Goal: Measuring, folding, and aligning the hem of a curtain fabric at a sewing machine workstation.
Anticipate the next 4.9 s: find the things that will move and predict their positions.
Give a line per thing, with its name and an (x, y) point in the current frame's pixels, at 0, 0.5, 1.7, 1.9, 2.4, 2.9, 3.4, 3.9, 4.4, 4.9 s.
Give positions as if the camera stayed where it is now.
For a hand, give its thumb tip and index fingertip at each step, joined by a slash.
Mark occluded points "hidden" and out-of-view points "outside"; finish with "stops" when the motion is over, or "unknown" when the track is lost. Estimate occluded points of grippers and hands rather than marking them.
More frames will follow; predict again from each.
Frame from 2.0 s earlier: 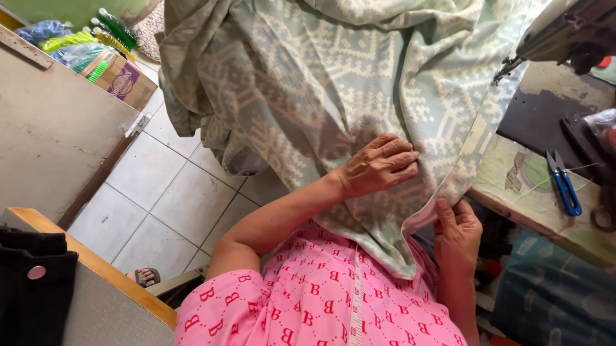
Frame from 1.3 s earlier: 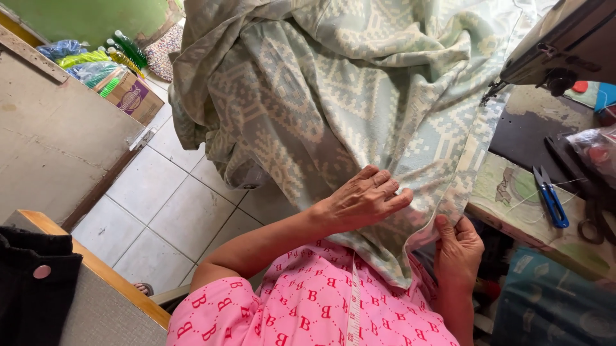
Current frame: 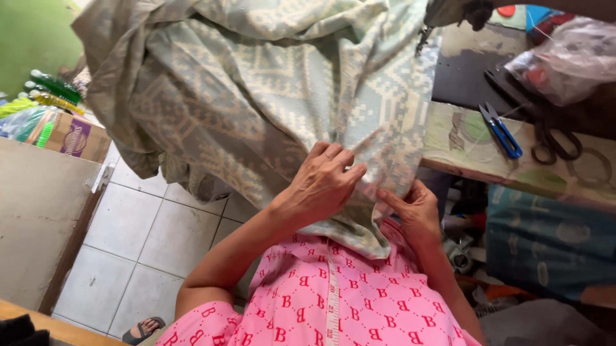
pale green patterned curtain fabric: (274, 96) (271, 94) (271, 93) (262, 93) (263, 89) (265, 93) (264, 89) (260, 90) (259, 96) (264, 100)
pink measuring tape: (333, 303) (333, 303) (333, 303) (333, 303) (333, 303) (333, 303) (333, 303) (456, 273) (432, 264) (461, 196)
left hand: (356, 174)/(353, 176) (400, 146)/(403, 110) (409, 143)/(414, 116) (409, 141)/(414, 117) (402, 143)/(411, 122) (405, 142)/(413, 126) (405, 142)/(413, 131) (402, 144)/(400, 147) (407, 158)/(398, 154) (381, 138)/(394, 147)
right hand: (374, 193)/(388, 186) (374, 193)/(385, 189) (377, 194)/(378, 190) (379, 195)/(381, 188) (390, 256)/(381, 234) (439, 252)/(453, 263) (417, 276)/(409, 265) (433, 201)/(437, 192) (409, 181)/(411, 175) (513, 224)/(515, 211)

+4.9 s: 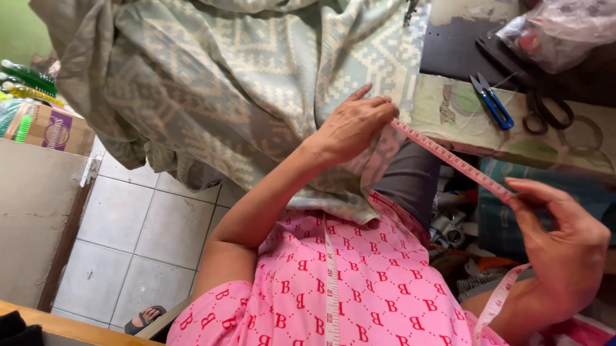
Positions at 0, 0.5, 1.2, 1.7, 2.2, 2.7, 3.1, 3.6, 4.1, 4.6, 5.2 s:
pale green patterned curtain fabric: (250, 77) (245, 75) (241, 68) (237, 72) (240, 75) (249, 62) (249, 65) (274, 54) (281, 60) (286, 60) (288, 61)
pink measuring tape: (462, 167) (456, 186) (329, 249) (439, 181) (477, 129) (436, 141) (415, 247) (444, 150) (442, 141) (427, 137) (425, 142)
left hand: (376, 113)/(390, 122) (377, 121)/(393, 120) (386, 121)/(397, 121) (403, 132)/(383, 135) (374, 118)/(386, 125) (378, 130)/(387, 131) (391, 138)/(388, 127) (407, 124)/(402, 111) (404, 120)/(403, 105) (406, 120)/(405, 101) (408, 127)/(407, 104)
right hand: (513, 195)/(515, 182) (516, 233)/(510, 220) (331, 333)/(302, 329) (453, 117)/(441, 108) (544, 147)/(540, 141) (440, 162)/(457, 143) (391, 137)/(401, 122) (448, 102)/(446, 96) (467, 84)/(464, 85) (459, 92)/(438, 82) (443, 94)/(439, 88)

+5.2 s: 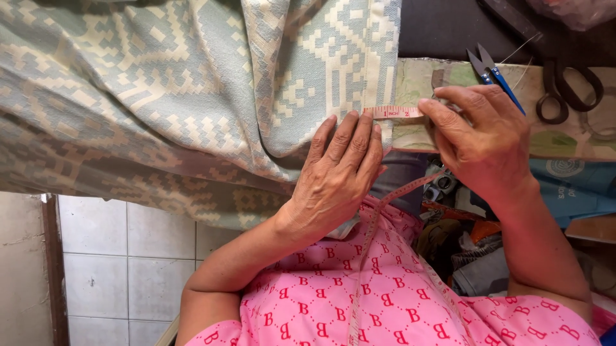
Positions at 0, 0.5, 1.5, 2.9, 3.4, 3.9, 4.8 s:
pale green patterned curtain fabric: (200, 96) (200, 94) (178, 69) (173, 36) (171, 39) (170, 39) (159, 29)
pink measuring tape: (409, 186) (402, 183) (400, 184) (375, 199) stops
left hand: (385, 161)/(380, 129) (384, 159)/(378, 127) (384, 161)/(380, 126) (364, 119)/(367, 115) (363, 93)/(365, 94) (364, 67)/(365, 69) (371, 113)/(374, 52)
right hand: (429, 104)/(423, 99) (425, 110)/(404, 108) (433, 146)/(426, 114) (371, 71)/(370, 19) (375, 46)/outside (378, 25)/outside (375, 86)/(372, 27)

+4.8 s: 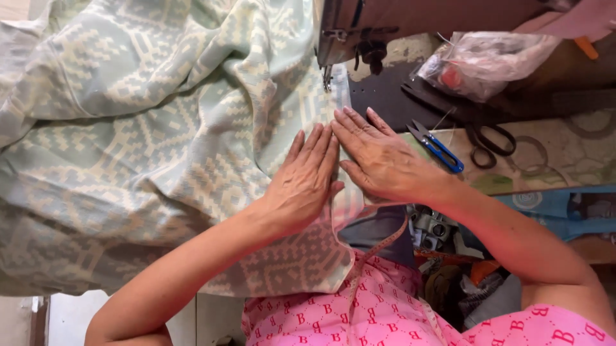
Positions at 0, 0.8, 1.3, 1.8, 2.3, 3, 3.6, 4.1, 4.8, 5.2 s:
pale green patterned curtain fabric: (178, 144) (189, 171) (193, 171) (198, 156) (195, 157) (192, 157) (187, 155) (144, 156) (159, 166) (156, 192)
left hand: (344, 181)/(337, 138) (337, 192)/(345, 184) (339, 191)/(344, 184) (334, 178)/(339, 161) (329, 163)/(333, 149) (325, 139)/(329, 124) (323, 119)/(325, 110) (320, 154)/(333, 140) (315, 268)/(320, 263) (350, 298)/(357, 276)
right hand: (342, 161)/(332, 122) (363, 175)/(356, 164) (344, 172)/(336, 146) (345, 174)/(340, 151) (342, 162)/(334, 139) (341, 140)/(332, 117) (340, 121)/(331, 100) (350, 130)/(337, 107) (353, 246)/(345, 223) (364, 243)/(337, 242)

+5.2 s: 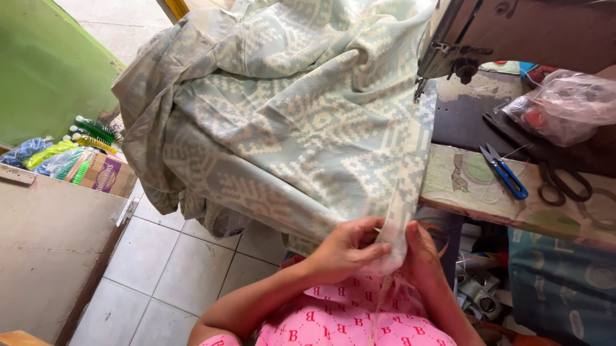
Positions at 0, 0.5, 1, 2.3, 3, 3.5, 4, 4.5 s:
pale green patterned curtain fabric: (279, 125) (280, 131) (277, 135) (300, 151) (295, 144) (303, 145) (313, 143) (312, 142)
pink measuring tape: (383, 291) (383, 291) (383, 291) (383, 291) (384, 289) (425, 219) (425, 209) (425, 207)
left hand: (391, 246)/(402, 234) (368, 253)/(381, 250) (348, 178)/(348, 181) (412, 191)/(430, 173) (396, 192)/(413, 185) (404, 199)/(409, 189) stops
right hand: (413, 224)/(387, 222) (382, 235)/(383, 232) (374, 256)/(378, 243) (395, 248)/(391, 239) (423, 239)/(419, 240) (444, 175)/(437, 171) (447, 178)/(432, 176) (443, 181)/(431, 178)

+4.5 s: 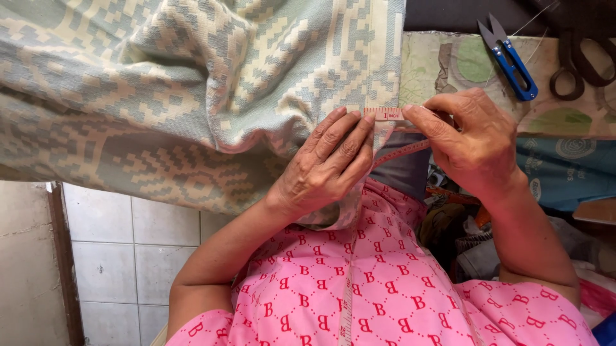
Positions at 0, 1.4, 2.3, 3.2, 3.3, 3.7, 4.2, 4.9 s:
pale green patterned curtain fabric: (202, 91) (162, 26) (162, 12) (161, 17) (161, 13) (165, 10) (109, 10) (138, 47)
pink measuring tape: (399, 153) (343, 214) stops
left hand: (371, 149)/(374, 133) (367, 126)/(373, 117) (358, 103)/(374, 92) (361, 53)/(379, 40) (364, 43)/(378, 33) (373, 18)/(379, 13) (367, 19)/(384, 4) (270, 48)/outside
right hand: (425, 110)/(407, 108) (371, 64)/(373, 12) (377, 37)/outside (378, 14)/outside (380, 11)/outside outside outside (276, 198)/(281, 168)

